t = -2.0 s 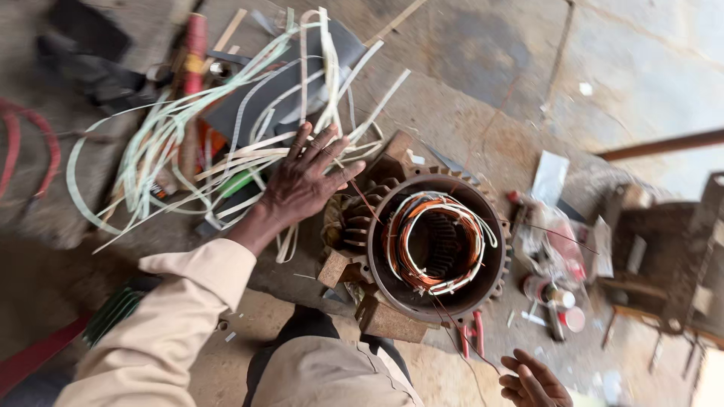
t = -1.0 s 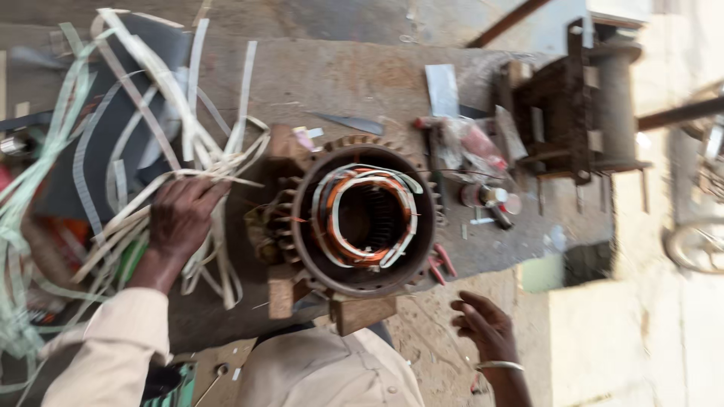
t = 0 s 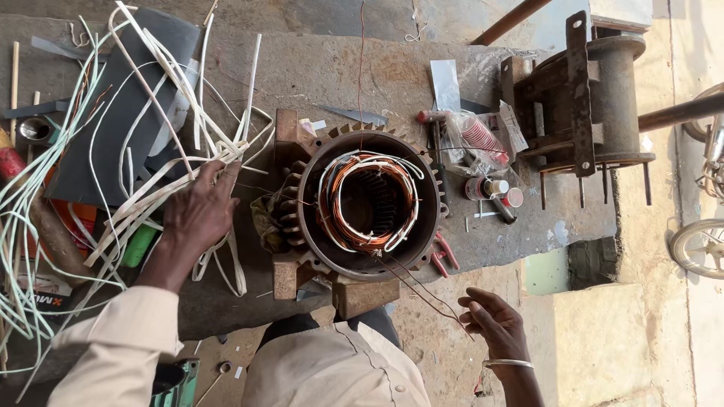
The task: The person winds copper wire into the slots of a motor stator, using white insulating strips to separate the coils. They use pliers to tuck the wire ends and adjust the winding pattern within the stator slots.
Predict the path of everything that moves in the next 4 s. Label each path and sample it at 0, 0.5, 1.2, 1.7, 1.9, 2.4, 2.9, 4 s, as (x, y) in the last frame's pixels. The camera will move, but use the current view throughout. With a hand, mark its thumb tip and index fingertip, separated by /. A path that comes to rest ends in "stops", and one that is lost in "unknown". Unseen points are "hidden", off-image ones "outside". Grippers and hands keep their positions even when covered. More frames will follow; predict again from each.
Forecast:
left hand: (228, 200)/(237, 169) (310, 224)/(309, 217) (303, 227)/(306, 221) (302, 221)/(308, 217) (304, 219)/(309, 214) (308, 218)/(314, 209) (308, 222)/(308, 215) (314, 217)/(312, 209)
right hand: (475, 304)/(470, 291) (474, 285)/(467, 272) (461, 256)/(452, 237) (404, 236)/(380, 220) (398, 229)/(369, 216) (413, 232)/(390, 226) (448, 265)/(439, 256) (360, 293)/(367, 293)

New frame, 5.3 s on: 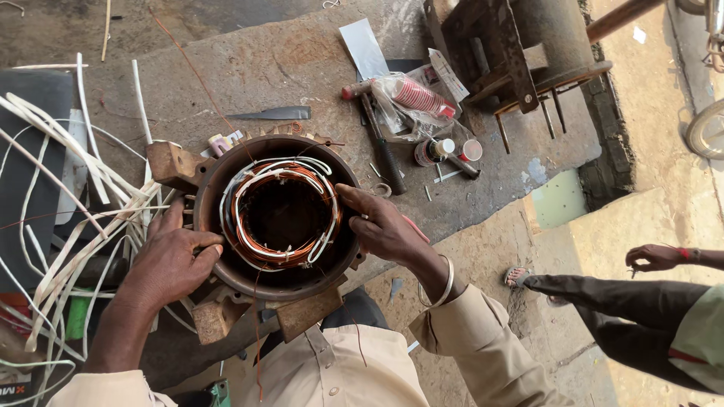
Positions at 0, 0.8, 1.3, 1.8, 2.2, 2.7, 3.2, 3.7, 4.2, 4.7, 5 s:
left hand: (217, 252)/(218, 238) (215, 255)/(219, 241) (212, 251)/(218, 241) (206, 247)/(216, 237) (206, 249)/(216, 243) (207, 248)/(213, 244) (207, 246)/(211, 241) (206, 248)/(209, 242) (209, 248)/(210, 242) (209, 250)/(217, 249) (206, 250)/(206, 257)
right hand: (361, 228)/(338, 184) (354, 231)/(330, 190) (340, 326)/(332, 327) (216, 318)/(217, 313) (214, 310)/(217, 301) (260, 336)/(262, 338) (271, 331)/(270, 327) (302, 333)/(300, 323) (344, 238)/(330, 187) (341, 242)/(330, 190) (359, 276)/(356, 266)

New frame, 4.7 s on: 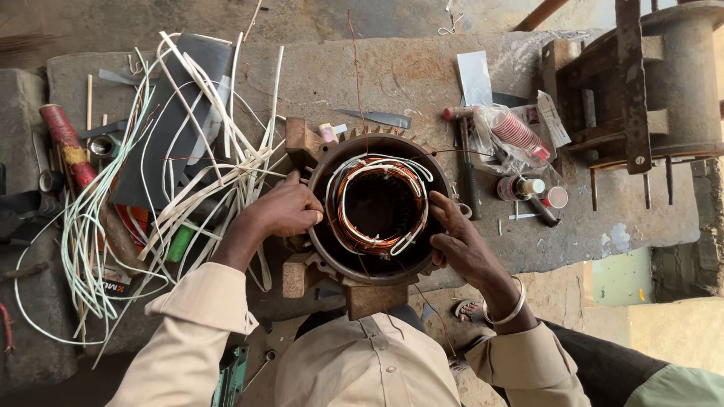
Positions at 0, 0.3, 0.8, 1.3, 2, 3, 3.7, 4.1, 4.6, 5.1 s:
left hand: (315, 221)/(318, 222) (312, 220)/(309, 227) (305, 216)/(314, 213) (305, 216)/(309, 213) (310, 217)/(308, 214) (307, 217)/(304, 212) (309, 220)/(308, 224) (302, 219)/(296, 226) (303, 214)/(312, 212) (304, 215)/(306, 215)
right hand: (436, 243)/(434, 193) (448, 280)/(445, 270) (310, 275)/(310, 265) (342, 303)/(331, 307) (370, 306)/(372, 302) (443, 239)/(436, 196) (431, 241)/(438, 190) (403, 293)/(401, 280) (301, 275)/(305, 256) (333, 295)/(343, 290)

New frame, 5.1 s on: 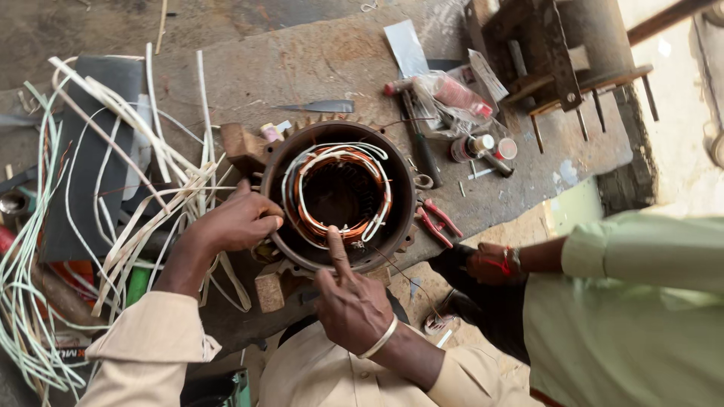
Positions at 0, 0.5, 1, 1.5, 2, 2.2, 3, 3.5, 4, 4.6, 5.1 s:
left hand: (280, 222)/(282, 222) (281, 221)/(280, 219) (288, 226)/(284, 223) (285, 223)/(287, 226) (278, 227)/(285, 224) (277, 224)/(279, 227) (281, 224)/(283, 208) (390, 279)/(382, 255) (401, 283)/(400, 260) (418, 290)/(402, 259) (412, 285)/(395, 264)
right hand: (328, 297)/(337, 290) (362, 301)/(370, 292) (421, 268)/(413, 254) (402, 213)/(402, 168) (390, 211)/(366, 196) (345, 213)/(316, 205) (403, 223)/(371, 212) (403, 238)/(379, 229) (408, 239)/(391, 227) (412, 319)/(417, 308) (407, 286)/(403, 273)

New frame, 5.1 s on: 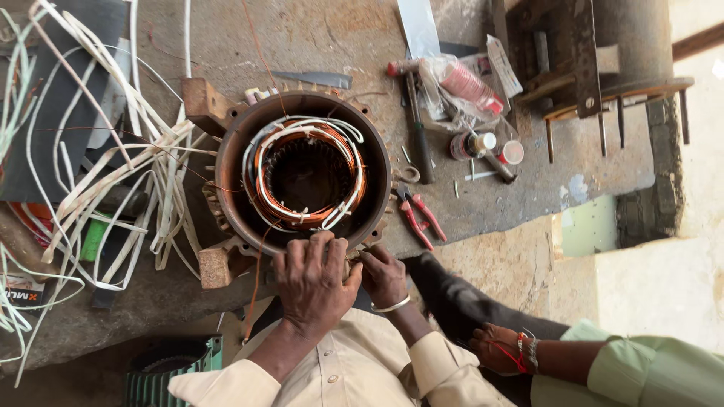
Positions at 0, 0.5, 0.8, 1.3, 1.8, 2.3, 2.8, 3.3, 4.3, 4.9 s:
thin copper lead wire: (260, 54) (260, 54) (260, 54) (260, 54) (260, 54) (260, 54) (267, 24) (274, 51) (274, 62) (264, 72)
left hand: (357, 267)/(338, 243) (346, 260)/(339, 240) (354, 259)/(337, 231) (357, 255)/(340, 227) (357, 254)/(341, 228) (351, 259)/(338, 236) (322, 291)/(308, 266) (277, 80)/(288, 71) (262, 71)/(240, 49) (260, 75)/(208, 16)
right hand: (361, 268)/(358, 255) (348, 261)/(352, 260) (363, 275)/(353, 258) (427, 194)/(418, 183) (387, 186)/(385, 123) (369, 132)/(344, 81) (298, 89)/(282, 86) (253, 13)/(258, 17) (269, 43)/(280, 46) (269, 83)/(290, 64)

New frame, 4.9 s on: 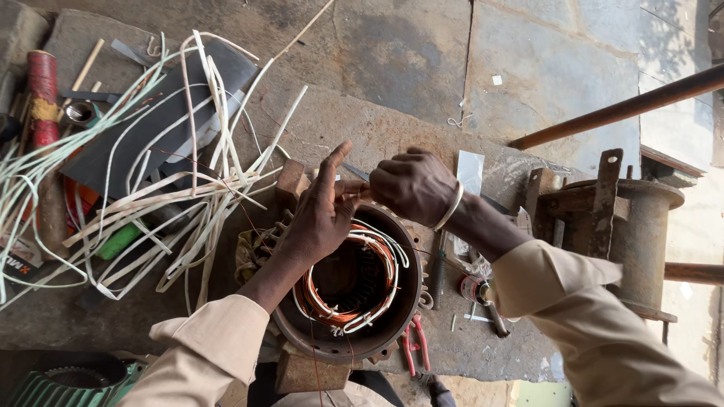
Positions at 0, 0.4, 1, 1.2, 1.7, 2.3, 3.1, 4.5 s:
thin copper lead wire: (363, 190) (349, 185) (357, 180) (358, 187) (360, 202) (356, 235) hidden (352, 243)
left hand: (362, 195)/(347, 141) (367, 196)/(346, 151) (365, 186)/(357, 166) (352, 188)/(340, 179) (358, 215)/(357, 212) (358, 241)/(356, 223) (340, 230)/(359, 210) (345, 237)/(342, 223)
right hand: (364, 199)/(386, 192) (355, 180)/(368, 195) (366, 170)/(360, 178) (370, 169)/(360, 173) (367, 191)/(362, 187) (368, 251)/(358, 251) (360, 319)/(354, 283) (341, 246)/(332, 246)

